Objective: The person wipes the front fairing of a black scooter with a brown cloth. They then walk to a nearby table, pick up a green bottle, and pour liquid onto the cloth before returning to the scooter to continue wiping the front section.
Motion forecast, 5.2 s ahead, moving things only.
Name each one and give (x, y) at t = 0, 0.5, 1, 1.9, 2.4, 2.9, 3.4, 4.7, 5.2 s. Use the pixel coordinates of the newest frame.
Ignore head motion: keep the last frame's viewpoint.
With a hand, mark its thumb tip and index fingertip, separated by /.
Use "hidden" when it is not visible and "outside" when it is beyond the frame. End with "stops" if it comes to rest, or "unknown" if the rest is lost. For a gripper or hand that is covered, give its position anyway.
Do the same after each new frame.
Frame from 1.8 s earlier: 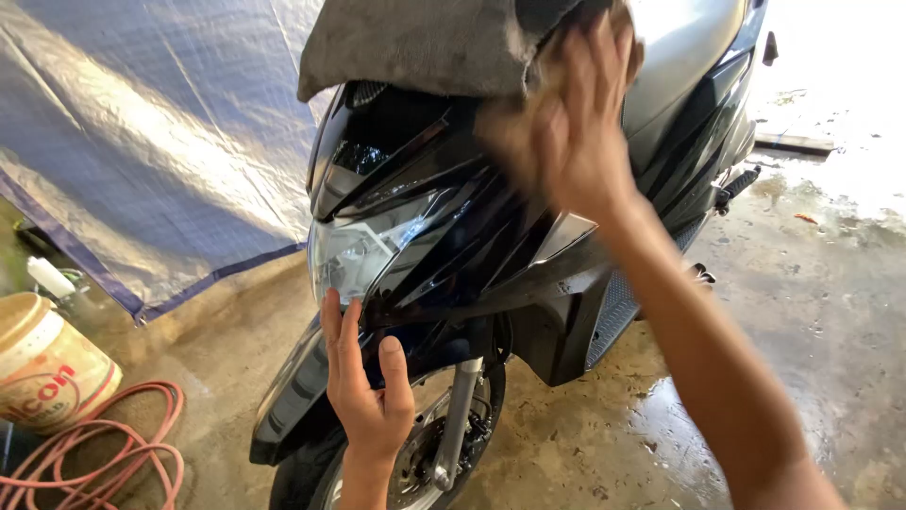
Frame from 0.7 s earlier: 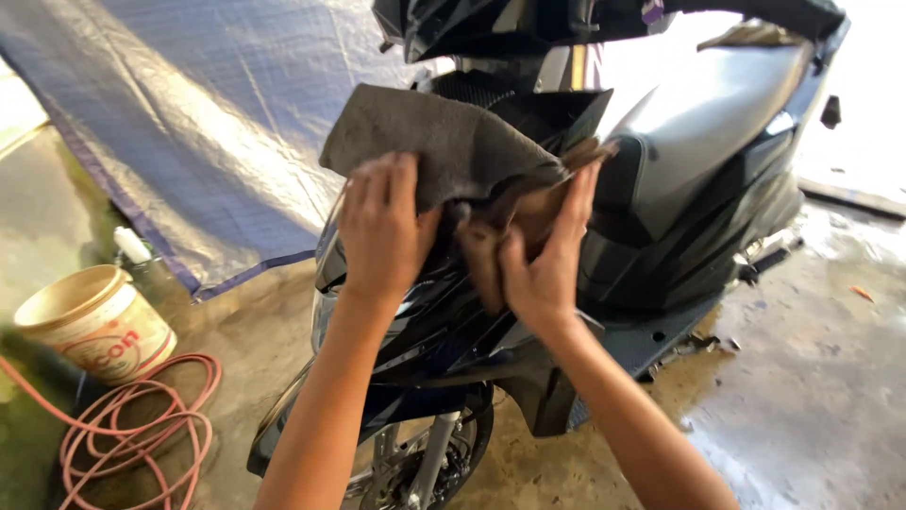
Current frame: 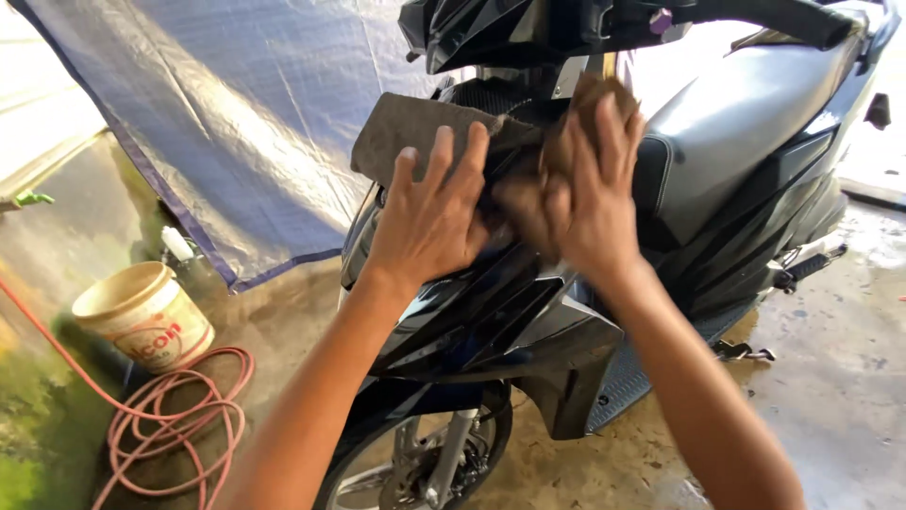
brown cloth: (566, 163) (544, 169) (527, 185) (590, 105) (505, 260) (565, 240) (527, 284) (494, 469) (542, 496)
gray towel: (432, 137) (420, 126) (420, 136) (426, 134) (449, 151) (450, 213) stops
left hand: (478, 207)/(467, 154) (458, 185)/(469, 161) (458, 191)/(483, 165) (439, 175)/(492, 159) (454, 229)/(460, 177) (424, 289)/(403, 236) (369, 395)/(365, 382) (475, 456)/(464, 464) (490, 427)/(487, 460)
right hand: (557, 181)/(571, 120) (462, 250)/(489, 183) (455, 261)/(460, 221) (571, 117)/(581, 70) (455, 315)/(448, 278) (544, 256)/(545, 217) (499, 318)/(498, 278) (512, 500)/(509, 399) outside/(544, 480)

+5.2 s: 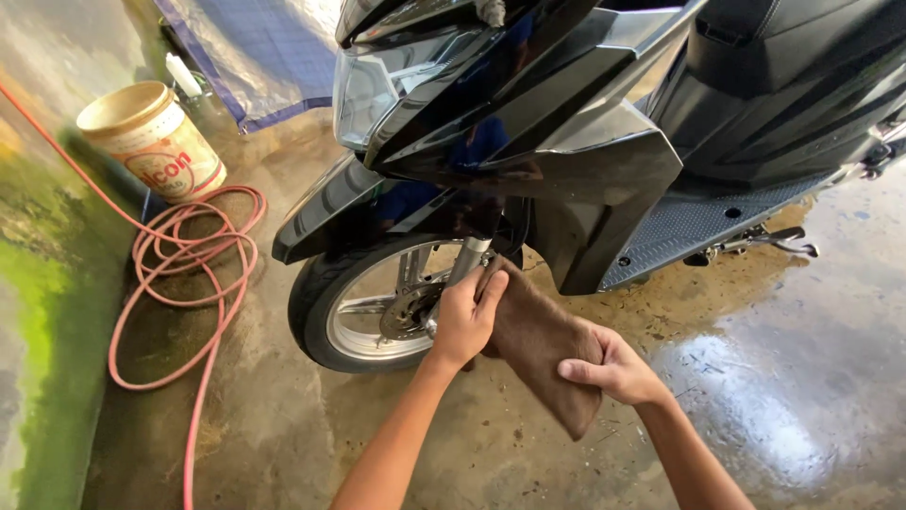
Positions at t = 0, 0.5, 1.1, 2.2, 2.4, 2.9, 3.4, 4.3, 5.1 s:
brown cloth: (545, 344) (566, 329) (502, 160) (472, 94) (456, 126) (554, 61) (519, 167) (630, 179) (575, 158)
left hand: (500, 268)/(493, 304) (577, 345)/(560, 279) (448, 171)/(470, 147) (304, 195)/(295, 173) (305, 195)/(297, 176) (318, 193)/(312, 175) (339, 191)/(338, 176) (388, 185)/(391, 172) (409, 199)/(389, 174)
right hand: (560, 375)/(548, 337) (568, 314)/(569, 322) (459, 203)/(470, 159) (466, 92)/(494, 39) (405, 154)/(449, 104) (549, 43)/outside (481, 177)/(503, 147) (646, 161)/(690, 136) (535, 173)/(568, 132)

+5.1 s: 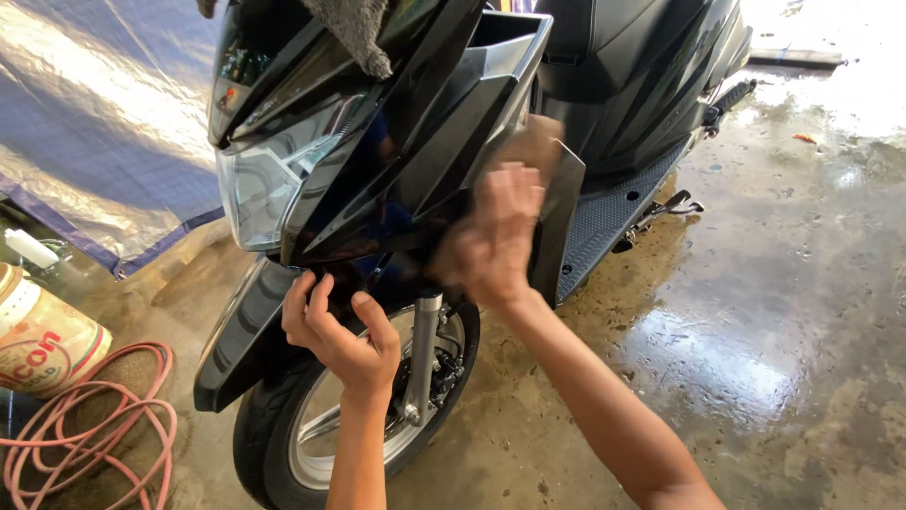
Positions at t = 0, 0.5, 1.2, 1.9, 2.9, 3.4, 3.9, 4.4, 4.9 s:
brown cloth: (503, 195) (546, 225) (497, 190) (529, 211) (448, 217) (361, 181) (376, 225) (452, 150) (472, 120)
left hand: (358, 292)/(328, 274) (352, 294)/(335, 280) (344, 291)/(331, 274) (346, 298)/(333, 283) (310, 304)/(297, 288) (212, 372)/(201, 336) (250, 331)/(228, 304) (241, 337)/(220, 317) (242, 347)/(231, 324)
right hand: (470, 220)/(488, 175) (520, 237)/(559, 203) (455, 235)/(492, 184) (489, 225)/(524, 185) (394, 258)/(413, 213) (336, 255)/(323, 189) (327, 261)/(359, 210) (445, 153)/(445, 107) (457, 115)/(475, 63)

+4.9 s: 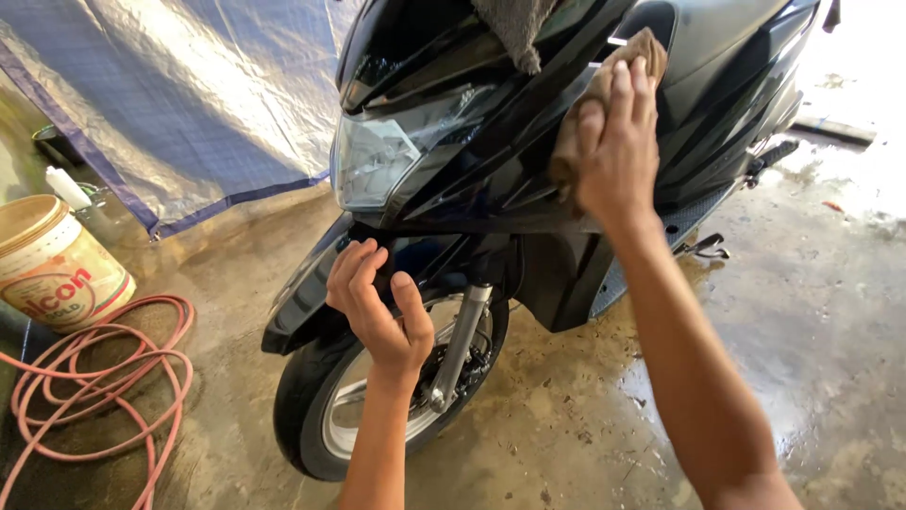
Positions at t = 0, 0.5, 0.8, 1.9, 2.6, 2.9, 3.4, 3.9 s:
brown cloth: (602, 113) (428, 213) (506, 172) (537, 164) (507, 188) (591, 175) (611, 210) (611, 236)
left hand: (396, 272)/(389, 249) (395, 269)/(382, 242) (366, 279)/(357, 255) (384, 267)/(375, 247) (405, 263)/(393, 243) (398, 261)/(389, 240) (422, 254)/(411, 234) (436, 253)/(426, 234)
right hand: (588, 106)/(620, 62) (406, 266)/(382, 232) (464, 225)/(468, 169) (499, 184)/(521, 134) (469, 242)/(477, 199) (573, 212)/(598, 145) (597, 201)/(639, 184) (599, 236)/(637, 208)

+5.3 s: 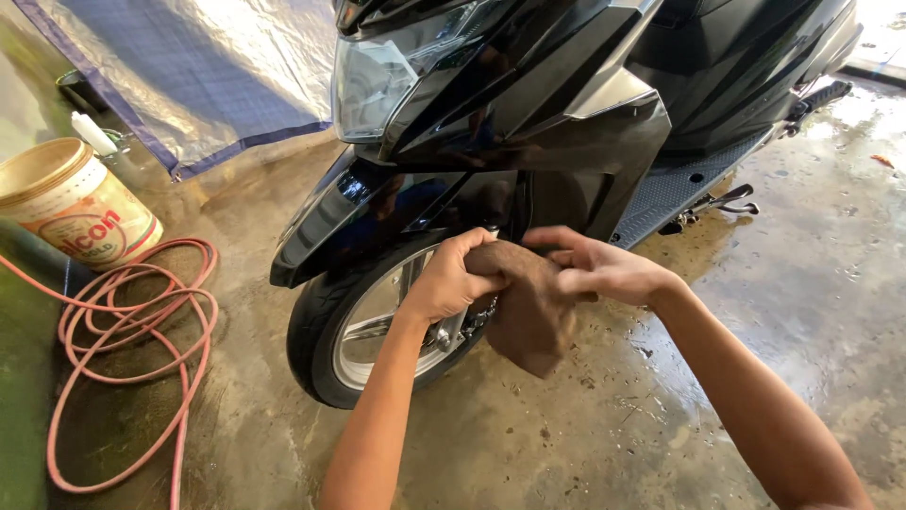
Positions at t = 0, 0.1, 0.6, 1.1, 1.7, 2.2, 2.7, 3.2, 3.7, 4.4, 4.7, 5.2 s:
brown cloth: (524, 302) (512, 293) (551, 278) (502, 121) (471, 112) (565, 54) (509, 151) (456, 212) (427, 202) (426, 202) (458, 213) (576, 248)
left hand: (516, 285)/(513, 258) (513, 289)/(514, 246) (481, 235)/(467, 210) (373, 216)/(366, 199) (329, 219)/(311, 202) (353, 204)/(347, 191) (453, 219)/(421, 182) (405, 209)/(390, 195) (407, 207)/(383, 191) (417, 216)/(399, 191) (473, 239)/(453, 186) (610, 256)/(539, 218)
right hand: (558, 281)/(526, 236) (544, 301)/(538, 294) (575, 241)/(587, 253) (479, 131)/(502, 65) (437, 133)/(478, 48) (519, 89)/(537, 52) (514, 199)/(497, 176) (440, 220)/(447, 178) (421, 215)/(429, 175) (436, 228)/(427, 193) (489, 218)/(476, 205) (612, 255)/(590, 221)

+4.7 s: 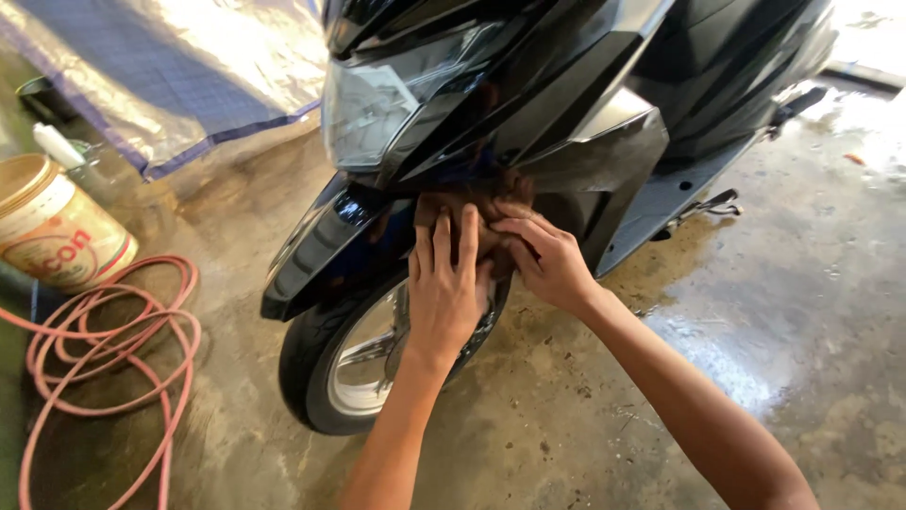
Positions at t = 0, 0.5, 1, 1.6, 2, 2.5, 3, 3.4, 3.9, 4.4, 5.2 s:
brown cloth: (474, 234) (599, 270) (839, 248) outside outside outside outside hidden hidden hidden hidden
left hand: (489, 259)/(471, 208) (636, 280)/(557, 237) (841, 270)/(852, 195) outside outside outside unknown
right hand: (507, 238)/(493, 225) (638, 279)/(613, 242) (853, 256)/(879, 208) outside outside outside outside unknown

